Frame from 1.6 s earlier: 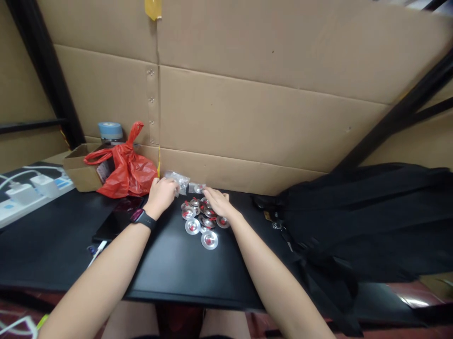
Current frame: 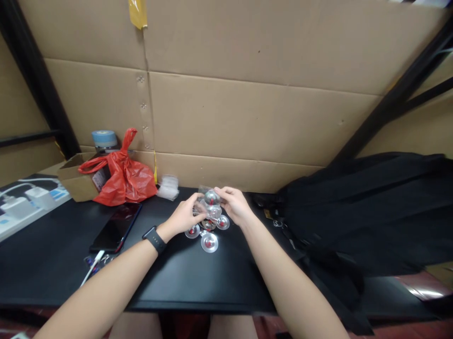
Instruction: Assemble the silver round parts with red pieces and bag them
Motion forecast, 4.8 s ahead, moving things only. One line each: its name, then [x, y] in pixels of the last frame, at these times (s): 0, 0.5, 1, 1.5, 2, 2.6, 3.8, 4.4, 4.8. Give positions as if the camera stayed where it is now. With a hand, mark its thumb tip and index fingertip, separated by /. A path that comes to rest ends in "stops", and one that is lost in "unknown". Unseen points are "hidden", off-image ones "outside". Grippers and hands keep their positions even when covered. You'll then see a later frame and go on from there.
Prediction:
small clear plastic bag: [209, 200] [208, 200] [206, 197] [206, 200] [204, 196] [202, 194] [177, 187] [195, 194] [198, 202]
left hand: [207, 216]/[207, 197] [202, 203]/[201, 187] [206, 214]/[203, 193] [208, 216]/[203, 194] [201, 197]/[197, 194] [201, 201]/[203, 189] [180, 192]/[184, 193] [197, 203]/[202, 204] [197, 210]/[202, 212]
right hand: [215, 189]/[218, 196] [213, 189]/[214, 193] [215, 187]/[216, 192] [212, 189]/[213, 193] [207, 198]/[208, 188] [208, 198]/[210, 190] [210, 196]/[206, 185] [205, 196]/[202, 192] [202, 201]/[204, 194]

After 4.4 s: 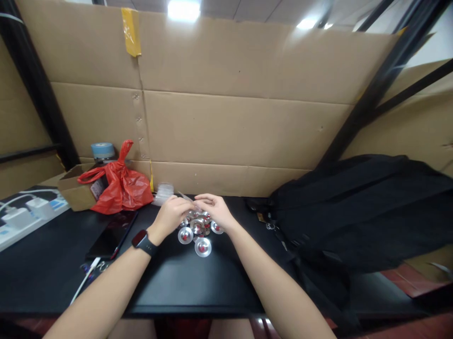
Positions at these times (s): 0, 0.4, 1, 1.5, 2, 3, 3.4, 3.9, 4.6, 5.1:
small clear plastic bag: [188, 201] [192, 208] [167, 198] hidden hidden hidden hidden hidden hidden hidden
silver round disc: hidden hidden hidden [208, 206] [216, 201] [194, 206] [199, 206] [195, 208] hidden hidden
silver round disc: hidden hidden hidden hidden hidden hidden hidden hidden [211, 213] [193, 211]
left hand: [191, 209]/[196, 210] [191, 216]/[196, 218] [163, 203]/[167, 200] [165, 203]/[171, 199] [170, 199]/[171, 195] [192, 205]/[192, 206] [191, 210]/[194, 204] [193, 211]/[195, 211] [167, 211]/[167, 211] [189, 212]/[190, 212]
right hand: [197, 202]/[195, 198] [195, 206]/[197, 201] [205, 207]/[201, 206] [209, 209]/[206, 208] [217, 199]/[214, 202] [199, 201]/[199, 203] [204, 200]/[204, 203] [199, 202]/[199, 205] [208, 219]/[204, 212] [193, 213]/[194, 212]

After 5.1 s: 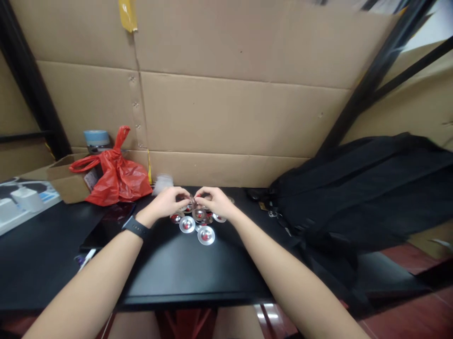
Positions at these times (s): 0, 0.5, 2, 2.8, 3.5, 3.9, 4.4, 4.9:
silver round disc: [194, 201] [194, 198] [214, 195] [215, 192] hidden hidden hidden hidden
silver round disc: hidden hidden hidden [206, 207] [209, 206] [195, 200] [196, 201] [225, 193]
left hand: [189, 202]/[190, 203] [192, 200]/[192, 202] [184, 196]/[187, 198] [170, 197]/[169, 201] [171, 200]/[170, 203] [192, 202]/[193, 200] [195, 204]/[194, 204] [163, 203]/[164, 203]
right hand: [194, 202]/[195, 202] [193, 204]/[196, 195] [214, 196]/[213, 196] [218, 189]/[216, 192] [209, 204]/[208, 205] [196, 197]/[198, 201] [194, 197]/[195, 198] [220, 196]/[221, 193]

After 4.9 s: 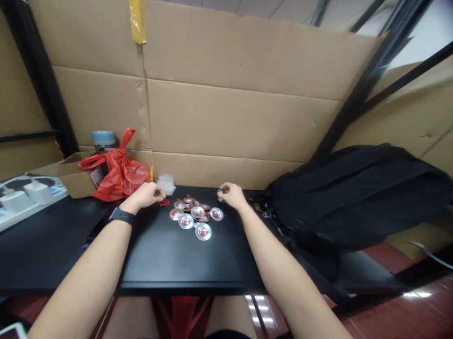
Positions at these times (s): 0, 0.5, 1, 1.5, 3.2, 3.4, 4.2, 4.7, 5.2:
silver round disc: [217, 214] [217, 214] [198, 198] [215, 189] hidden hidden hidden hidden hidden
silver round disc: hidden hidden hidden hidden [207, 209] [207, 209] [205, 201] [203, 194] [196, 195]
left hand: [164, 199]/[165, 199] [169, 197]/[168, 199] [195, 199]/[196, 197] [172, 191]/[171, 193] unknown
right hand: [219, 195]/[219, 192] [218, 208]/[214, 204] [199, 192]/[204, 197] [207, 192]/[215, 190] [211, 215]/[202, 210] [207, 215]/[203, 210] unknown

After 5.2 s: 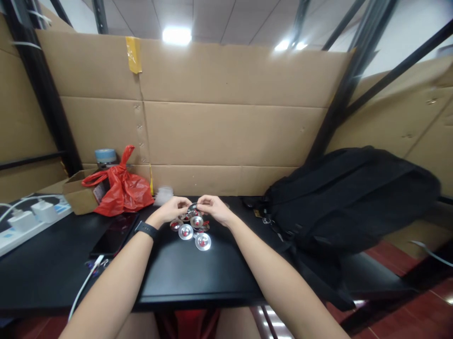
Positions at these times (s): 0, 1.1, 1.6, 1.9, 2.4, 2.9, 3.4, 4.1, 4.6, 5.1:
silver round disc: [193, 206] [222, 206] [223, 208] [223, 208] [223, 208] [223, 208] hidden hidden hidden hidden
silver round disc: hidden [189, 210] [190, 210] [190, 208] [190, 205] [190, 201] [223, 205] hidden hidden hidden
left hand: [194, 211]/[192, 212] [167, 218]/[167, 215] [169, 217]/[174, 213] [165, 207]/[173, 201] [188, 205]/[188, 204] [186, 204]/[186, 201] [166, 210]/[170, 209] [185, 207]/[184, 209] [187, 197]/[186, 201] [183, 202]/[182, 206]
right hand: [197, 208]/[197, 206] [222, 206]/[221, 205] [196, 210]/[190, 209] [195, 209]/[188, 207] [187, 211]/[186, 202] [191, 210]/[191, 197] [222, 207]/[223, 204] [203, 207]/[202, 201] [196, 204]/[196, 205] [213, 215]/[207, 214]

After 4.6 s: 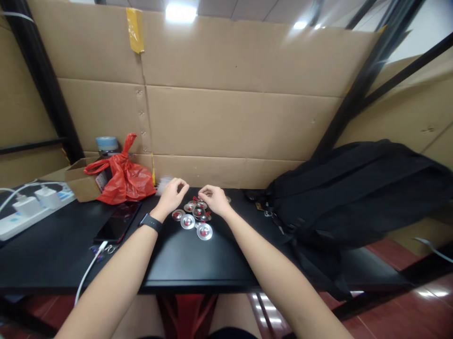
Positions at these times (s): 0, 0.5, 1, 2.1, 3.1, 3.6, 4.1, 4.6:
silver round disc: hidden [210, 205] [195, 196] [225, 198] [225, 199] hidden hidden hidden
silver round disc: hidden hidden hidden [200, 210] [200, 209] [195, 202] [225, 196] [223, 198]
left hand: [190, 188]/[189, 191] [185, 192]/[184, 196] [194, 199]/[197, 198] [167, 207]/[174, 197] [186, 203]/[188, 203] [198, 207]/[197, 206] [173, 198]/[171, 199] [176, 198]/[180, 198]
right hand: [199, 195]/[199, 196] [215, 206]/[209, 205] [198, 194]/[200, 196] [223, 201]/[224, 199] [203, 216]/[193, 213] [197, 203]/[194, 198] [225, 188]/[221, 187] [226, 194]/[224, 195]

